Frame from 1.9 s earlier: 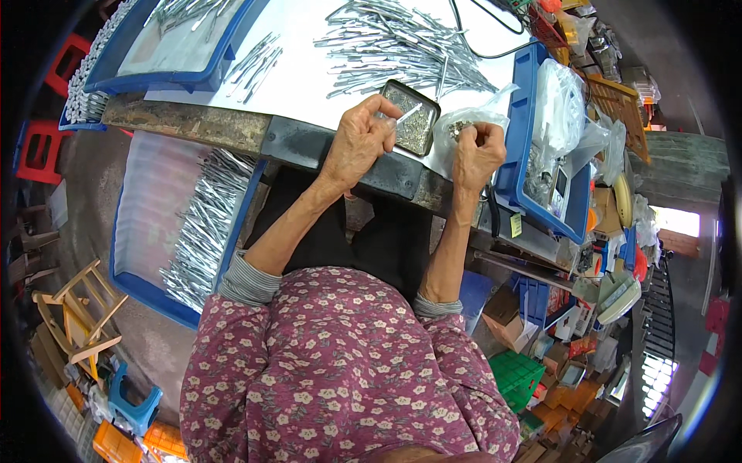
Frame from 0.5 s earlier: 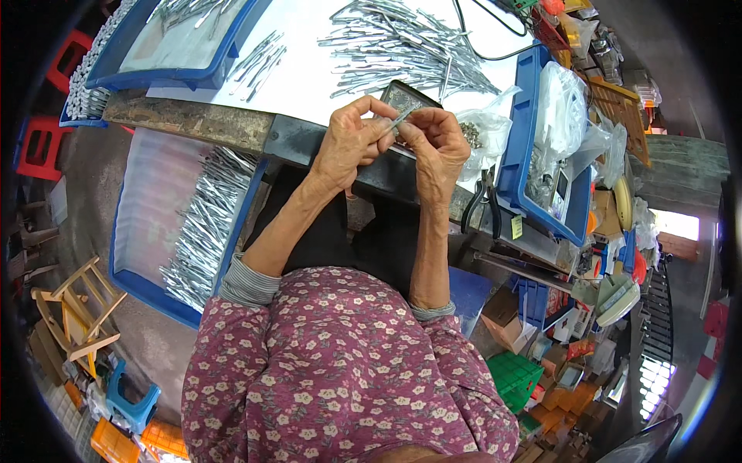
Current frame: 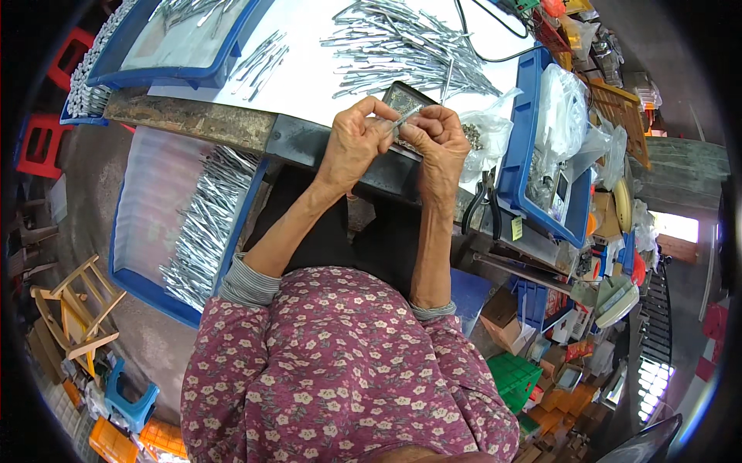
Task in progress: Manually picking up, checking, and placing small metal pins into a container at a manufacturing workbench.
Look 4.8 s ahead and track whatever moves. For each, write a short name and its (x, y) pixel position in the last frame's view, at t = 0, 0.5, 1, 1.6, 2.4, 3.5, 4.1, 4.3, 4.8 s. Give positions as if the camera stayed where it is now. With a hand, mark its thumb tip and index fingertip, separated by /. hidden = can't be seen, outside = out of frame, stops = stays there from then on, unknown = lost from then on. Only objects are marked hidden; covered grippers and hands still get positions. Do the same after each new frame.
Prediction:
left hand: (397, 123)/(398, 121) (391, 119)/(395, 121) (392, 115)/(396, 116) (390, 112)/(396, 115) (398, 116)/(403, 114) (309, 59)/(311, 52) (340, 53)/(344, 46) (347, 55)/(348, 49) (345, 57)/(341, 52)
right hand: (407, 125)/(423, 113) (409, 122)/(420, 109) (409, 116)/(414, 105) (406, 114)/(405, 109) (422, 109)/(420, 105) (411, 113)/(420, 101) (415, 125)/(424, 110) (420, 127)/(423, 115) (412, 128)/(412, 125)

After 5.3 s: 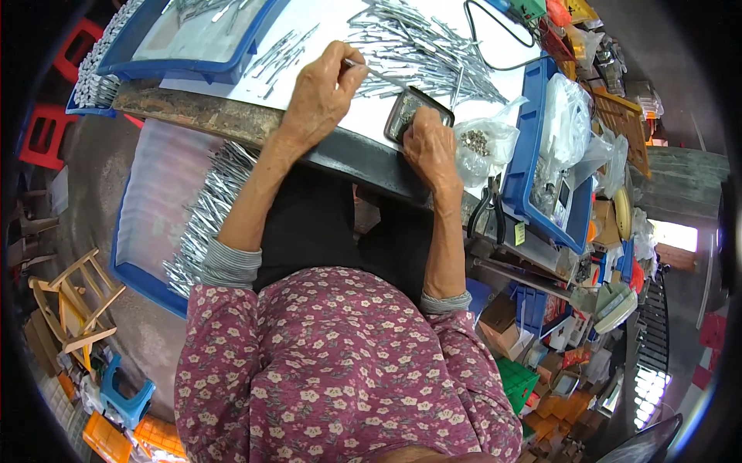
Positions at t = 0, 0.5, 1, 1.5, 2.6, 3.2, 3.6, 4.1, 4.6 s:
thin silver metal pin: (362, 67) (373, 118) (374, 133) (379, 122) (402, 117) (419, 109) (418, 114) (420, 120) (421, 122)
left hand: (366, 69)/(357, 65) (374, 75)/(379, 86) (387, 114)/(391, 105) (386, 122)/(391, 112) (401, 129)/(409, 120) (415, 124)/(421, 114) (410, 127)/(418, 125) (413, 132)/(417, 127) (410, 127)/(412, 132)
right hand: (413, 132)/(419, 125) (421, 131)/(427, 130) (418, 136)/(429, 125) (428, 139)/(431, 133) (433, 121)/(431, 124) (437, 122)/(433, 123) (427, 124)/(425, 115) (426, 129)/(431, 123) (424, 130)/(433, 125)

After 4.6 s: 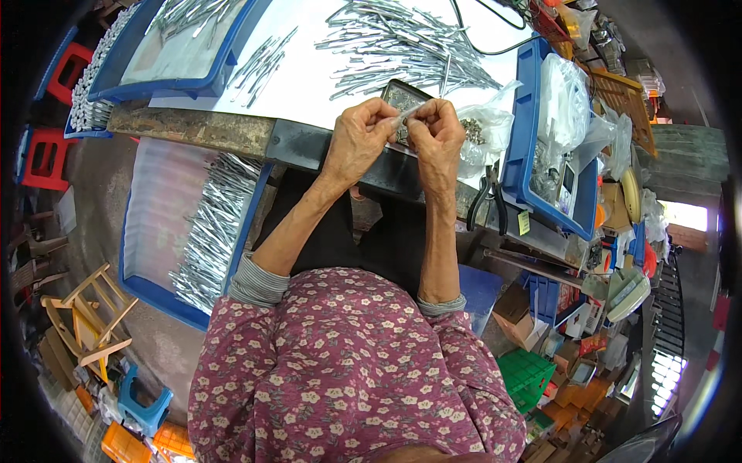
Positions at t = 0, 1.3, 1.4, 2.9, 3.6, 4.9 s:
right hand: (411, 121)/(419, 115) (476, 133)/(474, 126) (475, 134)/(474, 128) (407, 122)/(413, 114) (404, 124)/(420, 109) (403, 119)/(408, 104)

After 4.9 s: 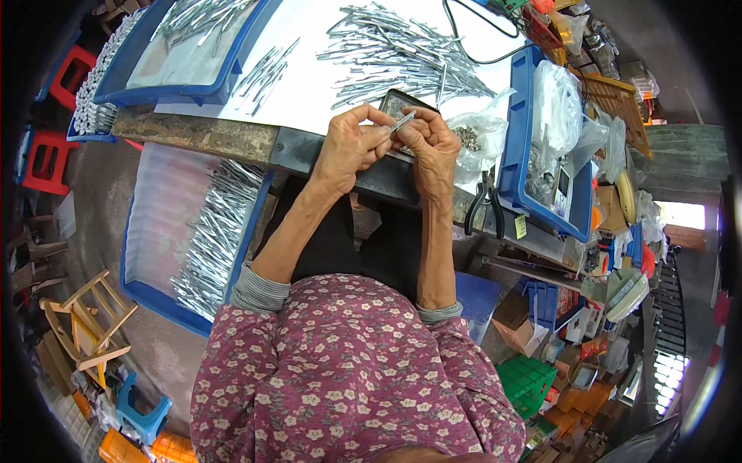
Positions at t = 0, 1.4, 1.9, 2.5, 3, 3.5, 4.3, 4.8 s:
left hand: (391, 131)/(393, 128) (387, 131)/(392, 125) (382, 129)/(389, 125) (390, 127)/(393, 120) (390, 129)/(393, 125) (394, 138)/(397, 138) (273, 62)/(280, 52) (349, 89)/(355, 85)
right hand: (402, 127)/(406, 112) (406, 128)/(411, 112) (405, 123)/(402, 114) (414, 116)/(403, 110) (409, 116)/(409, 108) (411, 122)/(421, 110) (421, 132)/(421, 124) (409, 127)/(415, 119)

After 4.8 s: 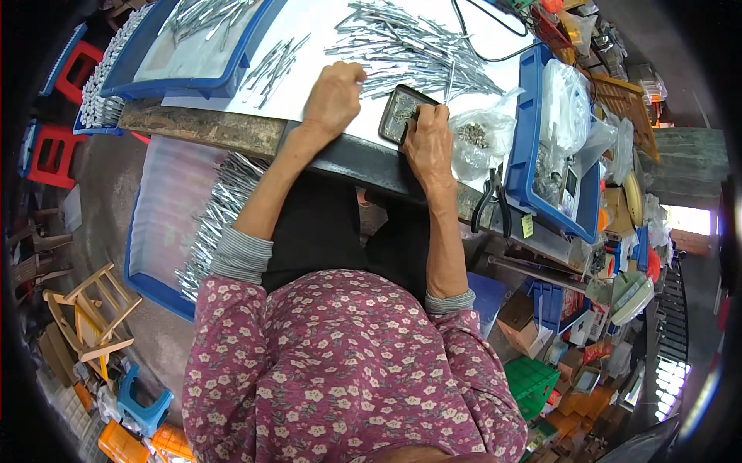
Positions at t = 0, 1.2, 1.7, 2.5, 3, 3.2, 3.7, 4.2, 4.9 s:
thin silver metal pin: hidden hidden (375, 101) (377, 111) (397, 117) (404, 113) (410, 125) (411, 140) (413, 130)
left hand: (355, 84)/(361, 80) (351, 104)/(356, 93) (360, 102)/(358, 98) (371, 111)/(374, 101) (391, 116)/(411, 113) (395, 126)/(406, 119) (398, 132)/(400, 132) (404, 146)/(403, 145) (402, 135)/(402, 135)
right hand: (415, 122)/(422, 114) (418, 122)/(421, 122) (426, 118)/(421, 115) (428, 124)/(419, 115) (426, 124)/(424, 114) (422, 125)/(427, 113) (419, 133)/(426, 122) (421, 142)/(432, 139) (422, 131)/(433, 121)

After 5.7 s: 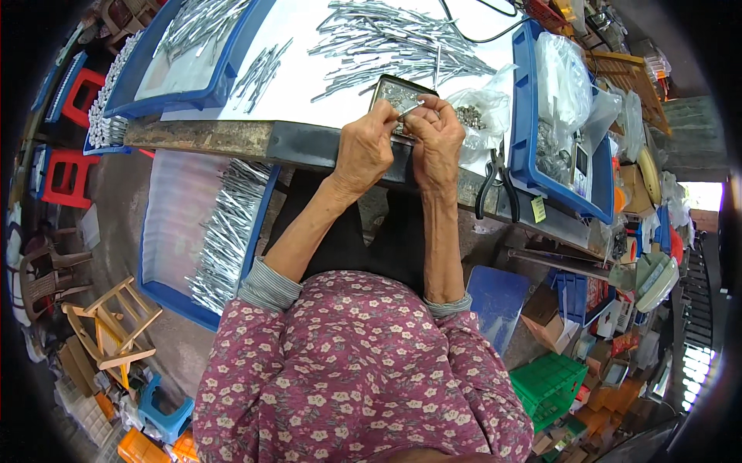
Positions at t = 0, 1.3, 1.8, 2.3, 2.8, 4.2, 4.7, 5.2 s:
thin silver metal pin: (406, 112) (404, 120) (401, 109) stops
right hand: (410, 116)/(421, 100) (411, 123)/(424, 105) (414, 124)/(418, 101) (472, 117)/(470, 111) (458, 113)/(464, 117) (401, 117)/(406, 111) (401, 118)/(405, 112) (402, 120)/(415, 105)

